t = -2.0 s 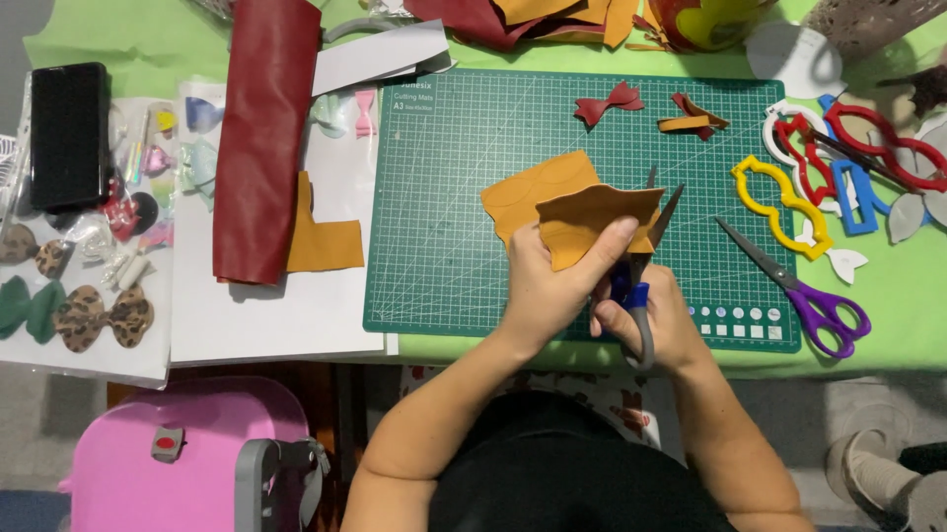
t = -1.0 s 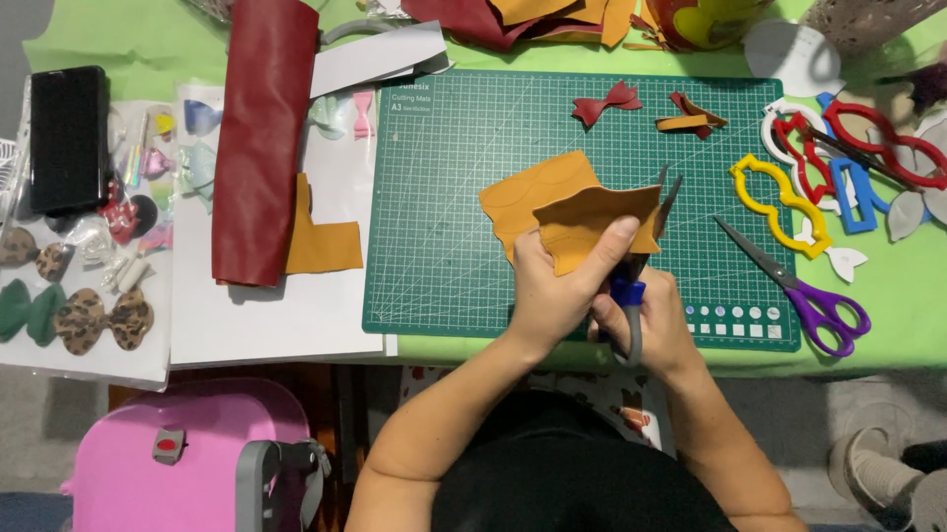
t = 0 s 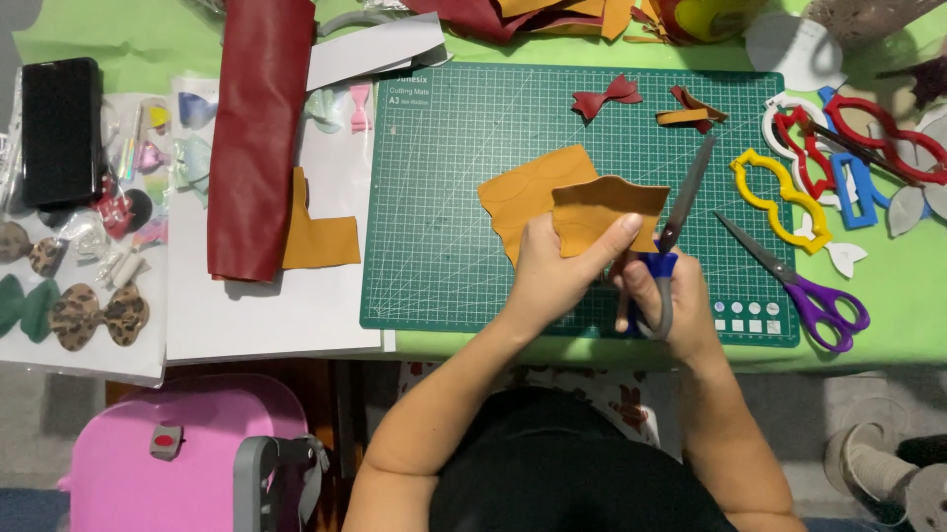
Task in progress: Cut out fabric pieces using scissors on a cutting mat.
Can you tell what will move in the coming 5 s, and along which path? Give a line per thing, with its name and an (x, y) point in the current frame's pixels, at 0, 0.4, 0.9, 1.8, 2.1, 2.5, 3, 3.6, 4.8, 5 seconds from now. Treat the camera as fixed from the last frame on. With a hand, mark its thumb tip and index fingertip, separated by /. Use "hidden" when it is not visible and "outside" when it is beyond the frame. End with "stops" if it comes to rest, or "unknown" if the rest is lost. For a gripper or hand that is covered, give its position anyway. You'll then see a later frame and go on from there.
scissors with blue and grey handles: (663, 248) (714, 202) (723, 210) (624, 258) (624, 261) (631, 265) (638, 263) (647, 265) stops
mustard fabric piece: (608, 213) (621, 191) (641, 162) (659, 169) (661, 172) (670, 180) (669, 187) (680, 198) (674, 214) (675, 214)
left hand: (638, 227)/(625, 240) (618, 229)/(600, 240) (614, 207)/(618, 204) (619, 212)/(622, 210) (620, 211)/(624, 212) (625, 219)/(627, 214) (621, 217)/(627, 222) (624, 221)/(632, 230) stops
right hand: (625, 261)/(617, 292) (652, 221)/(658, 216) (674, 220)/(658, 226) (571, 293)/(577, 284) (571, 296)/(582, 288) (577, 305)/(594, 302) (588, 311)/(599, 293) (598, 320)/(606, 294) (595, 308)/(623, 312) (598, 311)/(622, 309)

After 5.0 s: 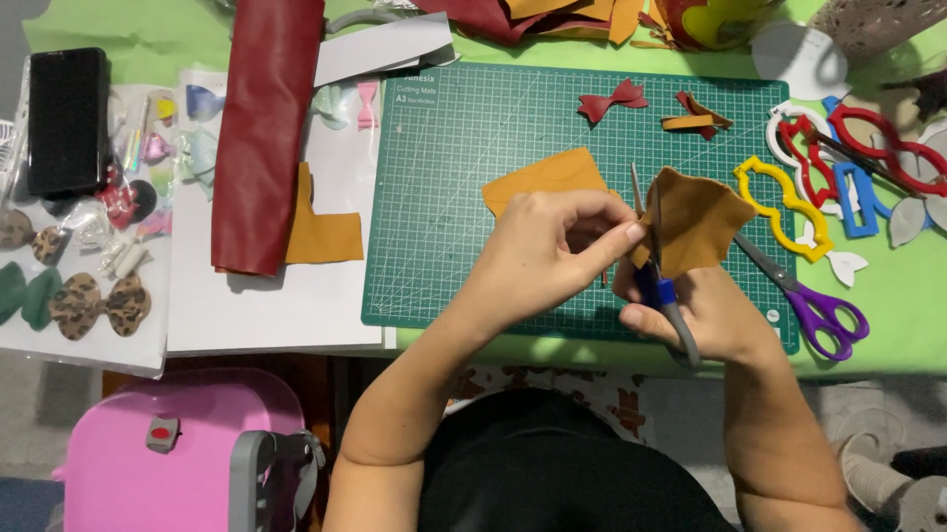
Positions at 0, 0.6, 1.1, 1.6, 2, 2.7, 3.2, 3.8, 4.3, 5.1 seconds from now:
mustard fabric piece: (688, 219) (675, 207) (676, 207) (675, 205) (674, 207) (671, 208) (676, 221) (678, 215) (672, 234) (664, 252)
left hand: (631, 228)/(644, 237) (635, 215)/(639, 223) (637, 217)/(635, 221) (635, 222)/(636, 223) (636, 202)/(644, 193) (631, 203)/(636, 195) (636, 219)/(643, 208) (640, 219)/(650, 210) (648, 213)/(660, 217) (645, 228)/(659, 231)
right hand: (605, 314)/(629, 313) (607, 312)/(620, 321) (591, 303)/(623, 313) (595, 295)/(617, 312) (592, 307)/(599, 303) (585, 307)/(589, 303) (594, 307)/(601, 298) (601, 308)/(614, 308) (603, 302)/(609, 269) (608, 312)/(626, 312)

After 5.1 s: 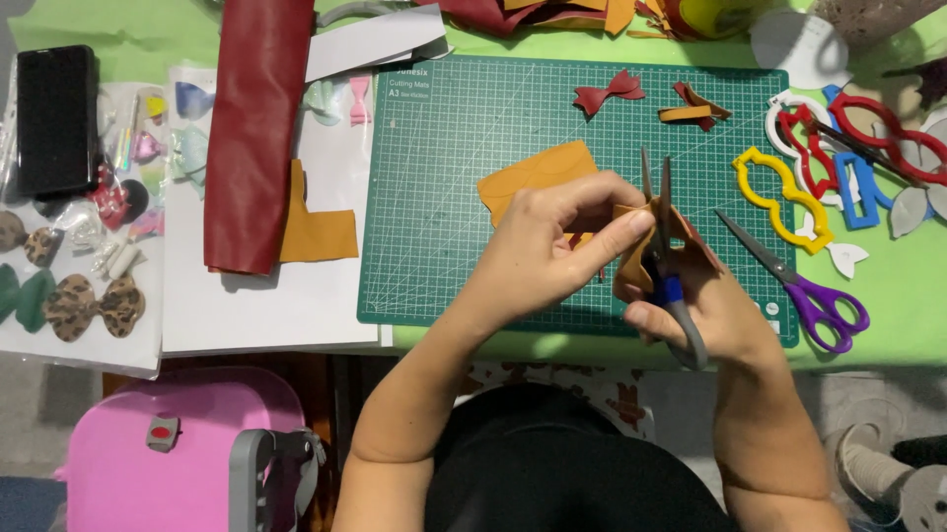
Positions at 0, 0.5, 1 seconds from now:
scissors with blue and grey handles: (663, 266) (652, 275) (645, 276)
mustard fabric piece: (663, 245) (652, 254) (620, 268)
left hand: (643, 220)/(657, 223) (636, 231)/(644, 240) (627, 242)/(631, 251)
right hand: (607, 306)/(626, 305) (617, 318)/(637, 340) (613, 312)/(632, 327)

